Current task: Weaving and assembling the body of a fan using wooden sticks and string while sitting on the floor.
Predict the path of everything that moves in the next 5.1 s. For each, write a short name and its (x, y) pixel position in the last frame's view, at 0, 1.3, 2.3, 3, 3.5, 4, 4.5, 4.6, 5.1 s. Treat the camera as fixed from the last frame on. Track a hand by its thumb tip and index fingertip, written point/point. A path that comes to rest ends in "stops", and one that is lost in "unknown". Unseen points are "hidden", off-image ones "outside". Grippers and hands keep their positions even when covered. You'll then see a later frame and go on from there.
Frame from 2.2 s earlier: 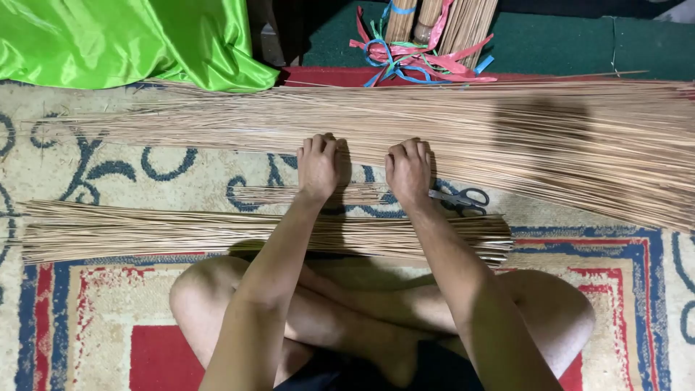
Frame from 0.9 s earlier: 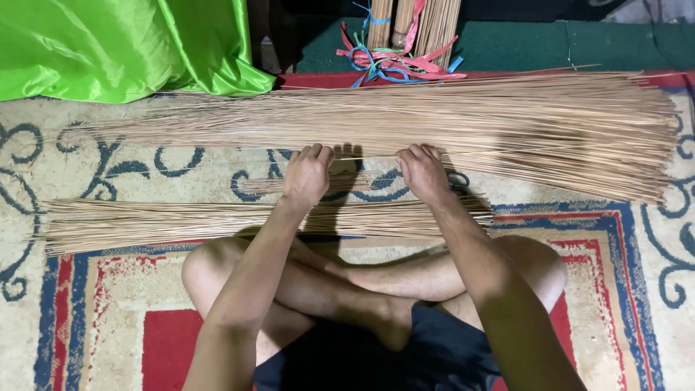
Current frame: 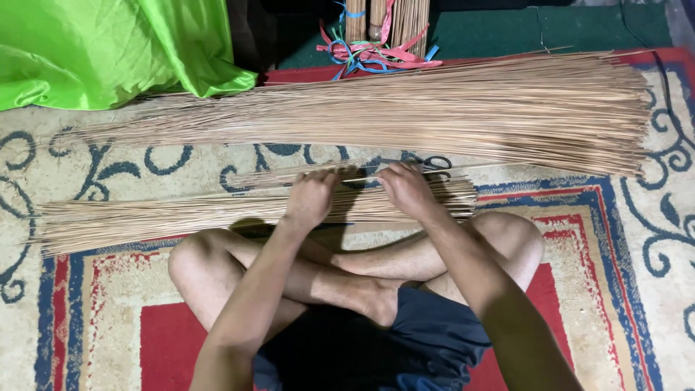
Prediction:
few long thin wooden sticks: (347, 180) (301, 172) (287, 182) (281, 185) (280, 179) (279, 182) stops
left hand: (331, 185)/(334, 183) (351, 173)/(352, 171) (330, 181)/(333, 179) (343, 181)/(346, 174) (342, 172)/(345, 170) (345, 170)/(348, 172) (347, 172)/(347, 175) (346, 171)/(346, 176) (340, 176)/(339, 182)
right hand: (379, 181)/(378, 178) (455, 179)/(464, 165) (393, 212)/(396, 210) (405, 179)/(405, 174) (444, 160)/(451, 144) (445, 155)/(464, 142) (450, 155)/(466, 146) stops

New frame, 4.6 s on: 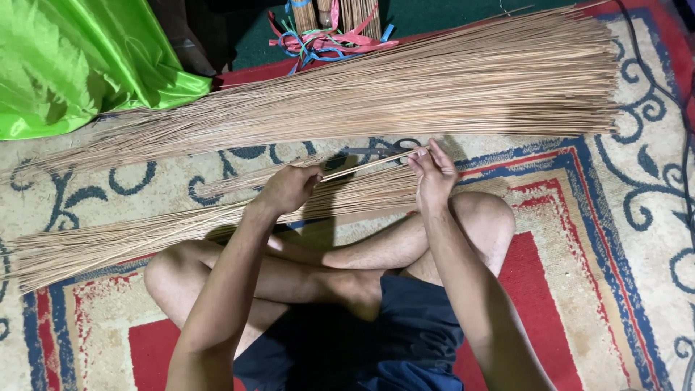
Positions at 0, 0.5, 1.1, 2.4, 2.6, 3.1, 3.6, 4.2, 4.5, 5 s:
few long thin wooden sticks: (255, 201) (255, 203) (263, 205) (335, 193) (347, 192) (393, 181) (440, 191) (448, 198) (454, 201) (449, 190)
left hand: (317, 181)/(318, 186) (312, 186)/(313, 192) (335, 199)/(342, 200) (302, 205)/(310, 205) (332, 203)/(339, 203) (289, 203)/(290, 202) (315, 198)/(320, 205) (317, 203)/(319, 206) (316, 203)/(321, 206) (328, 187)/(323, 173)
right hand: (423, 150)/(435, 139) (425, 150)/(434, 140) (369, 195)/(367, 183) (380, 191)/(381, 193) (359, 203)/(357, 202) (404, 185)/(406, 185) (382, 195)/(378, 195) (363, 203)/(360, 205) (345, 204)/(345, 208) (345, 188)/(343, 192)

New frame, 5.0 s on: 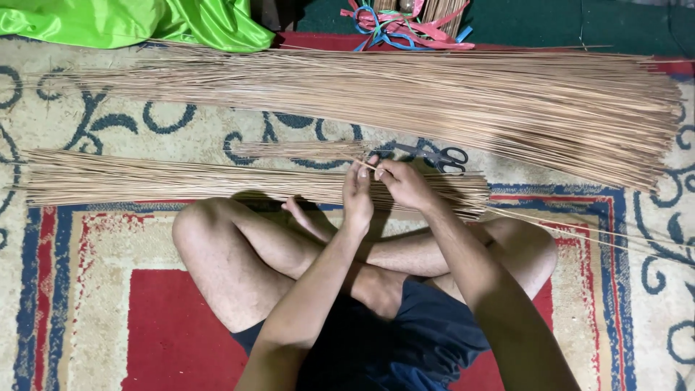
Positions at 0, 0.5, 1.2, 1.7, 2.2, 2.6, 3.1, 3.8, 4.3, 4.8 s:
black-handled scissors: (432, 155) (430, 158) (420, 147) (415, 138) (392, 151) (385, 153) (381, 153) (374, 153) stops
few long thin wooden sticks: (489, 210) (492, 210) (475, 211) (481, 213) (480, 222) stops
left hand: (366, 173)/(363, 157) (346, 169)/(351, 160) (347, 170)/(352, 162) (350, 172)/(356, 164) (358, 173)/(366, 166) stops
right hand: (383, 179)/(379, 182) (447, 167)/(449, 168) (441, 159)/(445, 149) (425, 160)/(435, 151) (411, 162)/(423, 157) (399, 162)/(404, 151) (399, 164)/(405, 149) (390, 164)/(399, 150) stops

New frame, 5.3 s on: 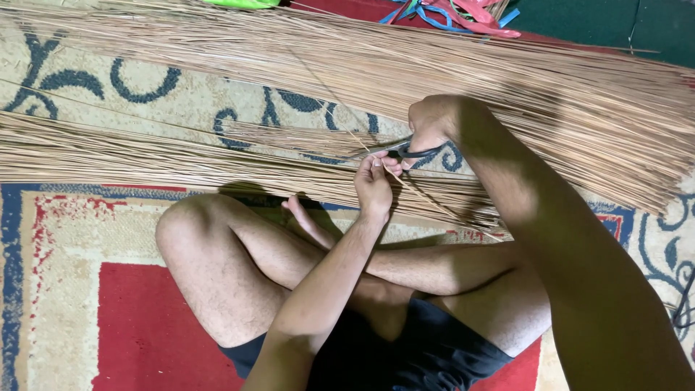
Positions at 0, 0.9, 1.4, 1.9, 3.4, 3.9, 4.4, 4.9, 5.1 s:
black-handled scissors: (399, 149) (398, 149) (399, 149) (404, 131) (433, 131) stops
few long thin wooden sticks: (494, 236) (494, 238) (494, 238) (494, 236) (512, 240) (492, 220) (543, 230) (445, 182) (401, 182)
left hand: (374, 160)/(385, 153) (372, 160)/(383, 152) (373, 161)/(384, 154) (369, 158)/(378, 150) (353, 159)/(363, 150) (318, 142)/(325, 132) (387, 189)/(384, 180) (300, 161)/(297, 155) (371, 186)/(372, 181)
right hand: (417, 158)/(419, 144) (417, 155)/(424, 147) (416, 159)/(428, 144) (416, 147)/(433, 128) (415, 171)/(413, 170) (434, 202)/(429, 205) (412, 192)/(400, 185) (447, 193)/(441, 193) (412, 191)/(406, 191)

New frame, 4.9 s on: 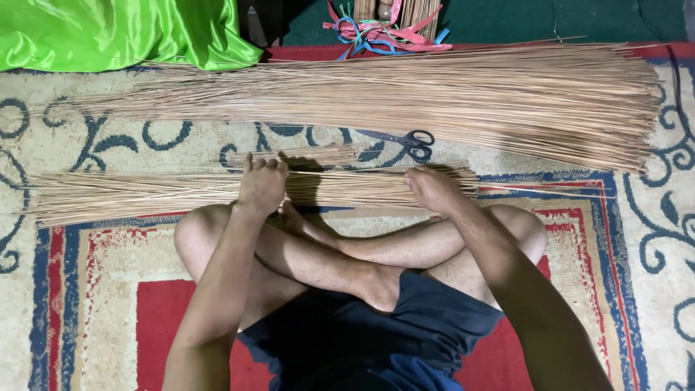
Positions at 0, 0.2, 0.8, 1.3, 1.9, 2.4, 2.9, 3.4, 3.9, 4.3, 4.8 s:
few long thin wooden sticks: (407, 174) (367, 181) (297, 171) (278, 172) (271, 171) (266, 172) hidden hidden hidden hidden hidden
left hand: (277, 178)/(277, 175) (338, 188)/(342, 185) (321, 183)/(325, 183) (328, 183)/(331, 183) (329, 185)/(333, 177) (332, 187)/(327, 179) (334, 192)/(321, 170) (319, 199)/(317, 183) (281, 159)/(270, 153) (270, 151)/(265, 145) (269, 152)/(266, 145)
right hand: (412, 184)/(410, 186) (379, 188)/(377, 189) (390, 183)/(387, 183) (400, 180)/(400, 177) (435, 168)/(428, 165) (432, 176)/(433, 171) (373, 214)/(387, 169) (378, 218)/(385, 183) (324, 141)/(328, 140) (310, 135)/(313, 132) (309, 134)/(308, 131)

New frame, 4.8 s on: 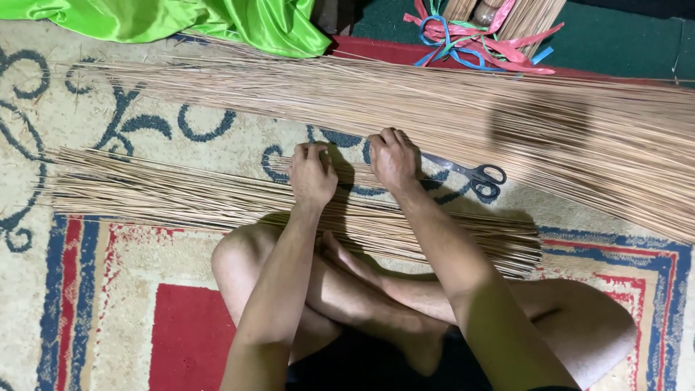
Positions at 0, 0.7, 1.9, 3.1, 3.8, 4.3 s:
left hand: (329, 162)/(326, 153) (331, 163)/(329, 154) (330, 165)/(329, 155) (330, 175)/(328, 161) (326, 176)/(329, 163) (343, 184)/(351, 161)
right hand: (373, 145)/(373, 142) (369, 149)/(366, 141) (366, 141)/(365, 138) (336, 136)/(336, 137) (339, 133)/(341, 132) (377, 175)/(367, 161)

